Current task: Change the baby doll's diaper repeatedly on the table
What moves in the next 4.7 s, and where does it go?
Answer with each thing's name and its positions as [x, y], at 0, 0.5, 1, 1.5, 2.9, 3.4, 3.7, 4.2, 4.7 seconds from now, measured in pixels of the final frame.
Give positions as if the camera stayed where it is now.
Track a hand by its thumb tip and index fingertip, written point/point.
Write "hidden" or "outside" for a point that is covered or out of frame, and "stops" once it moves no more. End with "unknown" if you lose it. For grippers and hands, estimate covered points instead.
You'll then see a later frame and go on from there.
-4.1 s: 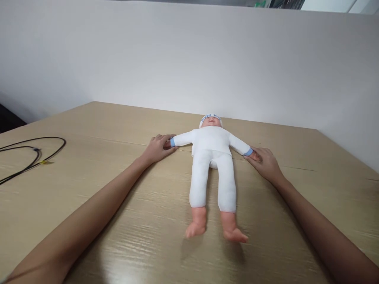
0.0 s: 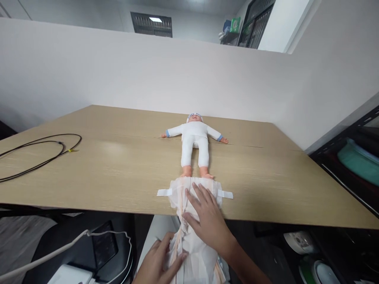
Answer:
baby doll in white outfit: [195, 138] [195, 138] [196, 137] [194, 133] [191, 124] [194, 132] [193, 134] stops
white diaper with orange print: [195, 230] [195, 222] [194, 218] [193, 211] hidden [193, 160] stops
left hand: [184, 254]/[183, 239] [180, 172]/[199, 164] [198, 170]/[205, 169] [201, 151]/[211, 151] [199, 138]/[206, 134] [197, 153]/[206, 150] [190, 161]/[199, 154] [174, 162]/[184, 159] [172, 161]/[185, 159]
right hand: [186, 214]/[185, 191] [187, 217]/[183, 195] [185, 220]/[183, 194] [181, 199]/[183, 177] unknown

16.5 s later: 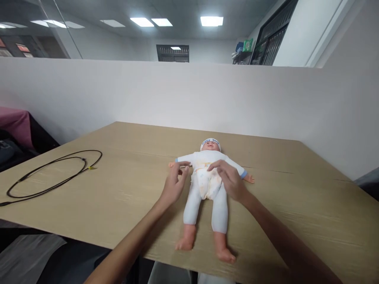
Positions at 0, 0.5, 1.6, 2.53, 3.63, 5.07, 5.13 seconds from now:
left hand: [190, 169]/[191, 169] [203, 198]/[198, 197] [204, 195]/[195, 188] [203, 192]/[198, 187] [201, 182]/[205, 183] [200, 193]/[205, 189] [199, 191]/[204, 188]
right hand: [217, 170]/[209, 173] [219, 207]/[216, 209] [220, 198]/[227, 193] [216, 192]/[220, 198] [219, 190]/[218, 194] [216, 196]/[224, 200] [216, 196]/[223, 199]

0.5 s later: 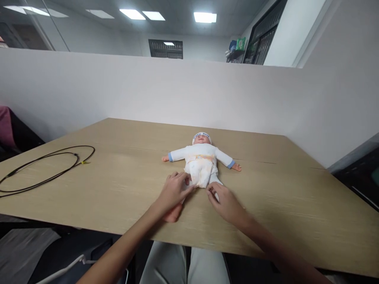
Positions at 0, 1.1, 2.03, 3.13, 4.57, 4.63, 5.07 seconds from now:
left hand: [194, 185]/[190, 185] [195, 183]/[187, 177] [194, 180]/[190, 177] [192, 171]/[196, 173] [191, 181]/[196, 178] [190, 179]/[195, 177] [179, 162]/[178, 170]
right hand: [208, 192]/[206, 194] [209, 185]/[216, 181] [206, 180]/[210, 185] [208, 178]/[208, 183] [206, 183]/[213, 187] [206, 183]/[213, 187] [220, 175]/[221, 180]

